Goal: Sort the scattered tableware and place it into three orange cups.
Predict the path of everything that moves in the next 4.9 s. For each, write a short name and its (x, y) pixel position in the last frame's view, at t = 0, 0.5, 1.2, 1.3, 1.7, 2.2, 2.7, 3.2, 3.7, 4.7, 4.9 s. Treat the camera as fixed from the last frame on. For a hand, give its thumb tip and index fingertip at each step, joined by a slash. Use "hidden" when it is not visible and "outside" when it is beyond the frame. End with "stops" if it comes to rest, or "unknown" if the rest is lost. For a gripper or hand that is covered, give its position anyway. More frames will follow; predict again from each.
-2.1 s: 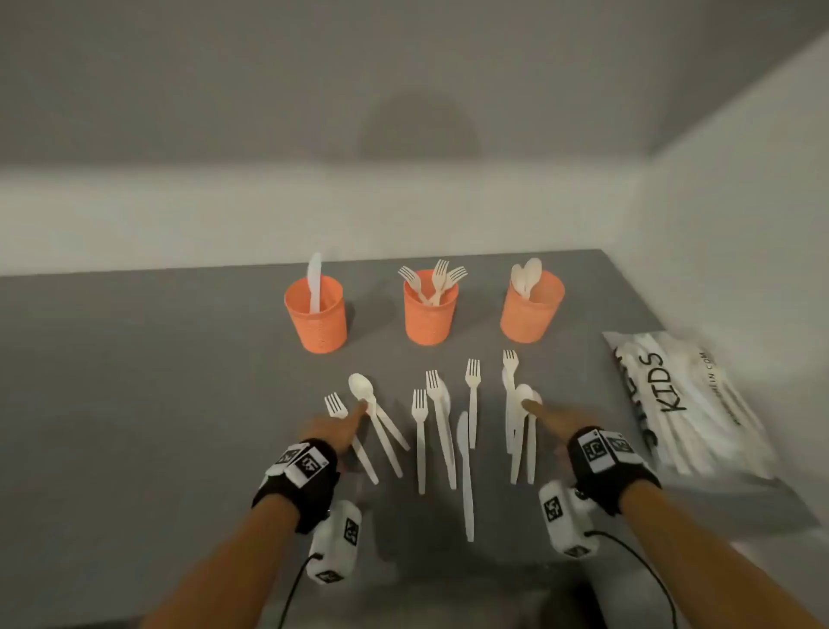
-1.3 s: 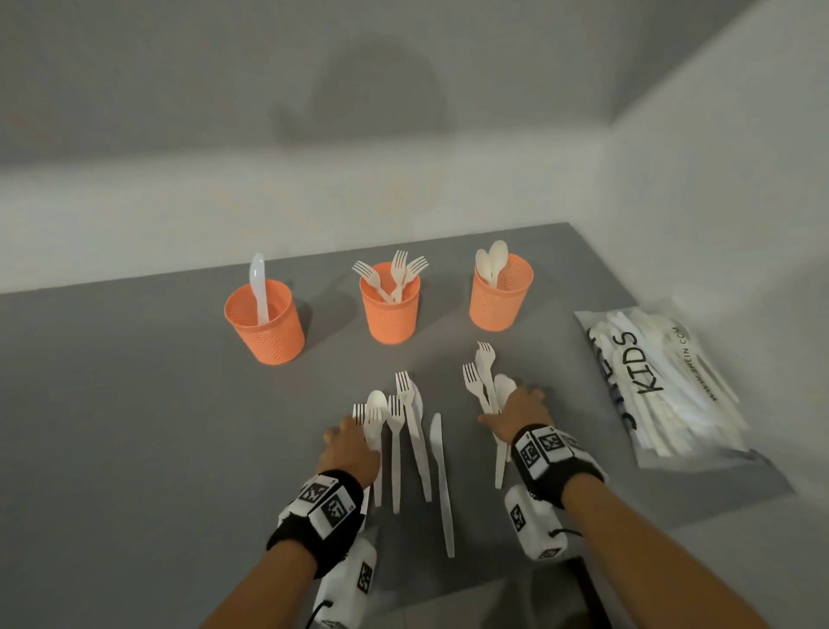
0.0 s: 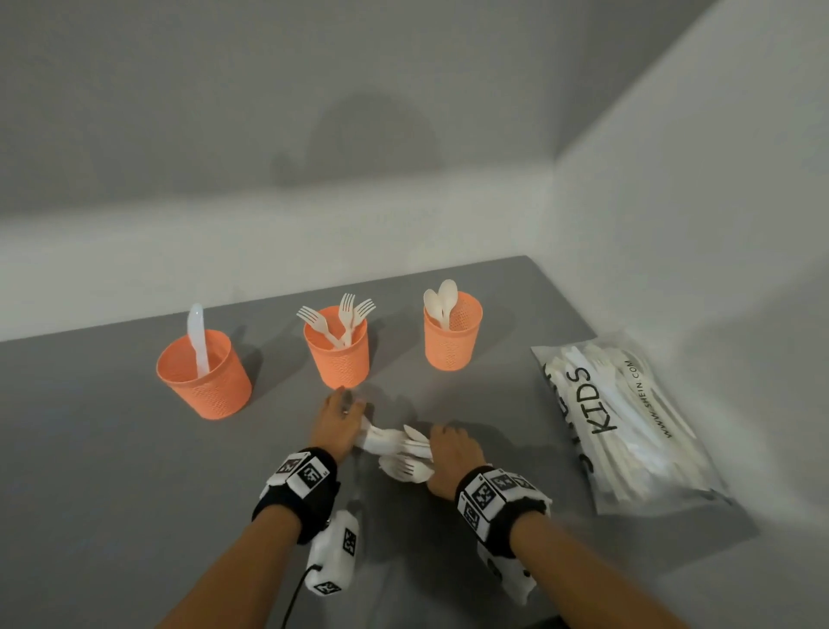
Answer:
bunch of white plastic cutlery: (404, 451) (402, 435) (387, 323) (376, 325) (336, 343) (350, 349) (296, 382) (350, 360) (344, 368) (350, 353) (305, 365)
white plastic knives: hidden hidden hidden hidden hidden hidden hidden hidden (279, 342) (237, 364) (264, 384)
left hand: (362, 400)/(357, 395) (342, 393)/(350, 402) (349, 424)/(394, 440) (337, 415)/(382, 425) (325, 370)/(350, 360) (330, 401)/(348, 423) (321, 364)/(325, 362) (319, 323)/(307, 325) (276, 319)/(286, 332) (273, 308)/(274, 329) (306, 327)/(332, 348)
right hand: (436, 468)/(438, 434) (423, 454)/(429, 433) (363, 361)/(360, 362) (346, 361)/(344, 364) (295, 363)/(308, 340) (315, 358)/(314, 355) (280, 425)/(278, 422) (311, 368)/(319, 381) (313, 363)/(312, 382) (317, 356)/(319, 365) (277, 383)/(285, 399)

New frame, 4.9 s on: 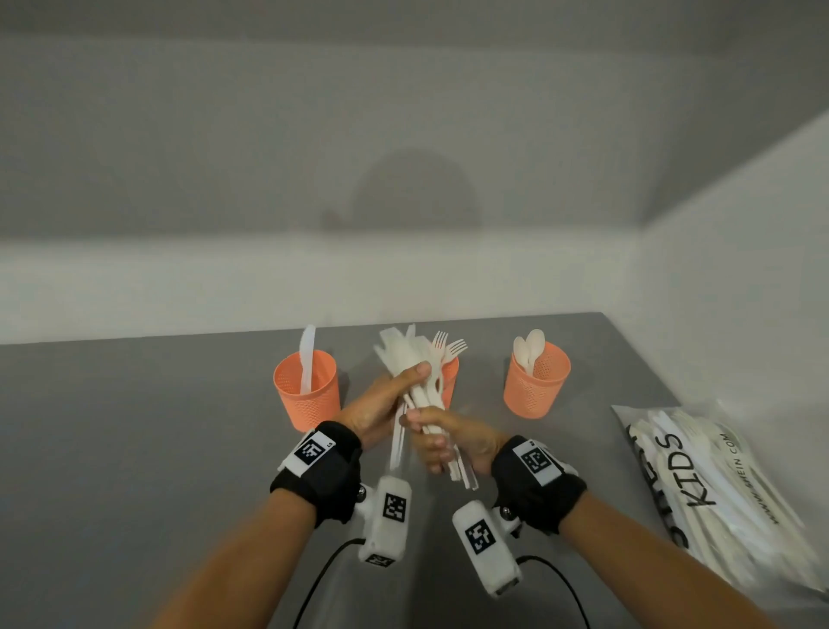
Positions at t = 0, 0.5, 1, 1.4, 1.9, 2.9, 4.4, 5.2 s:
bunch of white plastic cutlery: (427, 396) (427, 364) (446, 386) (439, 382) (444, 384) (423, 395) (501, 399) (541, 393)
white plastic knives: (398, 409) (395, 386) (392, 365) (394, 358) (309, 363) (319, 358) stops
bunch of white plastic forks: hidden hidden hidden hidden hidden hidden (460, 373) (494, 390)
left hand: (438, 361)/(446, 383) (460, 347)/(424, 347) (429, 350)/(420, 351) (422, 368)/(412, 372) (322, 341)/(325, 351) (389, 354)/(384, 366) (462, 376)/(476, 389) (531, 371)/(523, 379)
right hand: (401, 409)/(407, 425) (405, 393)/(398, 382) (429, 384)/(409, 387) (417, 387)/(395, 379) (420, 396)/(410, 386) (399, 393)/(388, 391) (476, 401)/(464, 413) (511, 398)/(511, 408)

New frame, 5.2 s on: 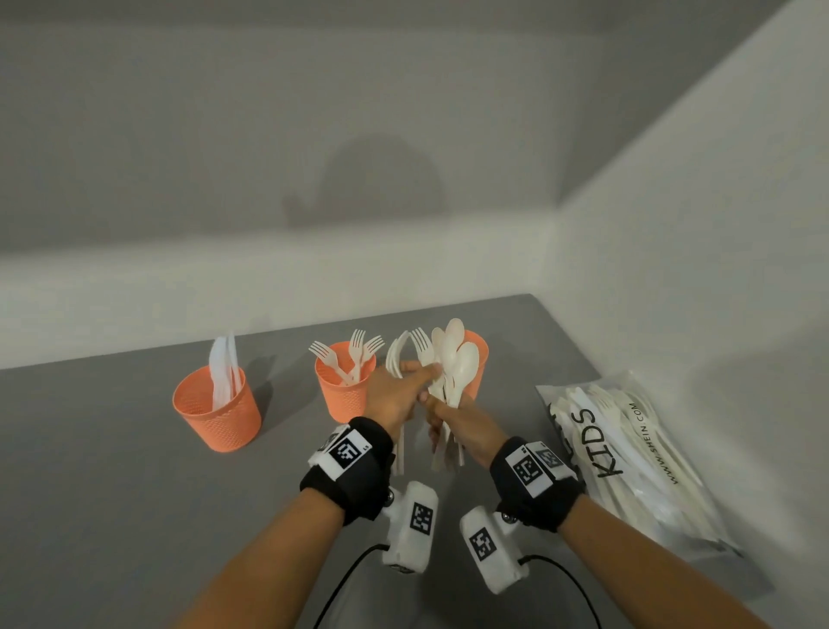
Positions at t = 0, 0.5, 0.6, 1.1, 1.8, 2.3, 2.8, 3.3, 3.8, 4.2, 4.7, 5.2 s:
bunch of white plastic cutlery: (448, 384) (457, 389) (452, 389) (463, 363) (450, 365) (412, 378) (433, 371) (449, 376) (469, 376) (478, 373) (477, 360) (467, 343)
bunch of white plastic forks: (396, 386) (401, 391) (396, 386) (317, 317) (332, 340) (343, 357) stops
pair of white plastic forks: hidden hidden hidden hidden hidden hidden hidden (412, 356) (419, 392) (440, 392) (436, 380) (403, 347)
left hand: (436, 363)/(431, 371) (418, 354)/(420, 364) (401, 353)/(410, 364) (312, 277)/(319, 282) (385, 313)/(378, 307) (422, 355)/(422, 361) (426, 347)/(423, 352) (420, 354)/(437, 367) (436, 344)/(443, 359) (469, 346)/(468, 356) (466, 335)/(465, 357) (381, 321)/(395, 324)
right hand: (419, 392)/(419, 402) (433, 378)/(424, 397) (429, 379)/(422, 400) (434, 354)/(445, 374) (418, 369)/(440, 385) (393, 386)/(392, 398) (430, 365)/(423, 371) (438, 369)/(432, 389) (468, 363)/(452, 387) (474, 349)/(453, 384) (463, 348)/(466, 381) (451, 339)/(448, 350)

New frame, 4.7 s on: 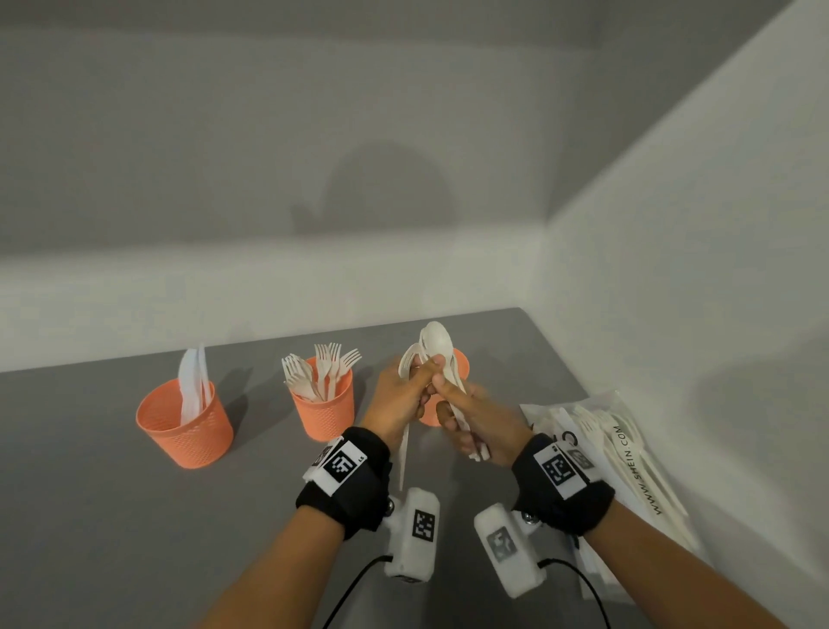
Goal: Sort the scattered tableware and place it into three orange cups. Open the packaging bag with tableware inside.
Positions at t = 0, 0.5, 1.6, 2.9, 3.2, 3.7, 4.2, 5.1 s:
bunch of white plastic cutlery: (449, 383) (443, 363) (429, 358) hidden hidden hidden hidden hidden
pair of white plastic forks: (407, 402) (376, 365) (328, 360) hidden hidden hidden hidden hidden
left hand: (440, 355)/(437, 378) (354, 337)/(369, 341) (342, 350)/(342, 338) unknown
right hand: (435, 369)/(436, 404) (426, 357)/(423, 369) (436, 336)/(428, 329) unknown

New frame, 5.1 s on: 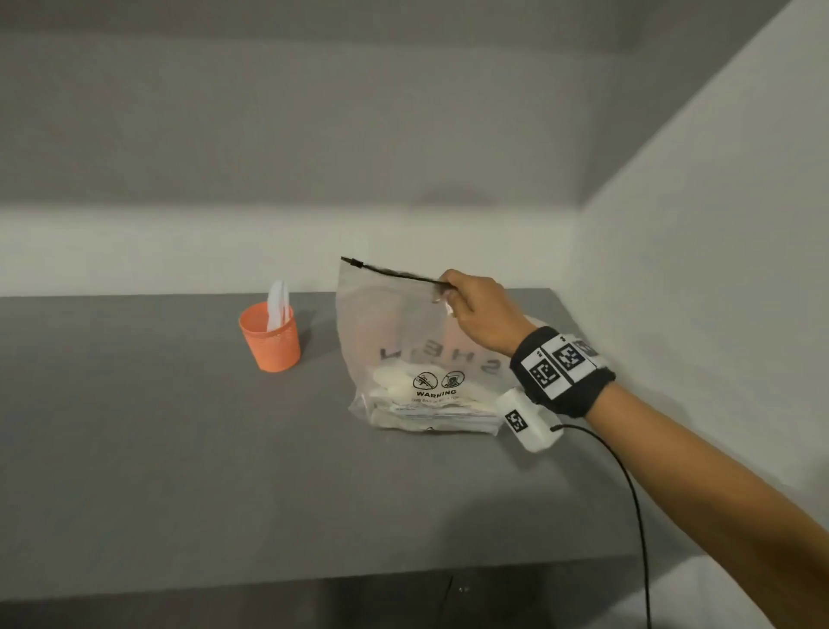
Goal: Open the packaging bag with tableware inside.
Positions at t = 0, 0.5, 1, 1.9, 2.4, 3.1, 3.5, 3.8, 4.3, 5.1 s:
translucent printed zip bag of cutlery: hidden hidden (383, 365) (393, 357) (395, 358) (392, 379) (395, 389) (395, 391) (408, 400) (405, 416)

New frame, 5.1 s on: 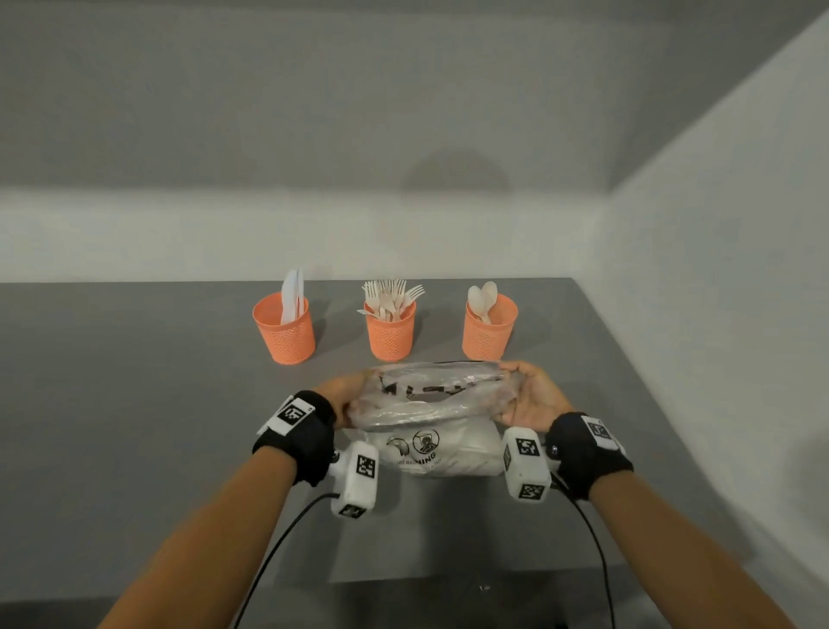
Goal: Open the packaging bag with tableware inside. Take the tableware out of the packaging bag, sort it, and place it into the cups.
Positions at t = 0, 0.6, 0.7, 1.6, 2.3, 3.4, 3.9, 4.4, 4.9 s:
translucent printed zip bag of cutlery: (431, 418) (427, 426) (426, 419) (423, 417) (420, 422) (446, 411) (592, 415) (593, 413) (607, 413)
handful of white plastic cutlery: hidden hidden hidden (418, 403) (418, 412) (446, 406) (588, 409) (570, 399) (585, 396)
left hand: (381, 367)/(390, 385) (367, 378)/(363, 400) (366, 376)/(368, 394) (369, 420)/(362, 432) (335, 403)/(349, 405) (379, 398)/(398, 372) (529, 377)/(551, 359) (536, 391)/(546, 356) (555, 378)/(571, 351)
right hand: (489, 365)/(477, 372) (476, 390)/(479, 408) (485, 380)/(479, 384) (483, 397)/(484, 405) (499, 374)/(463, 399) (506, 424)/(504, 385) (641, 458)/(658, 430) (597, 427)/(602, 414) (593, 423)/(609, 405)

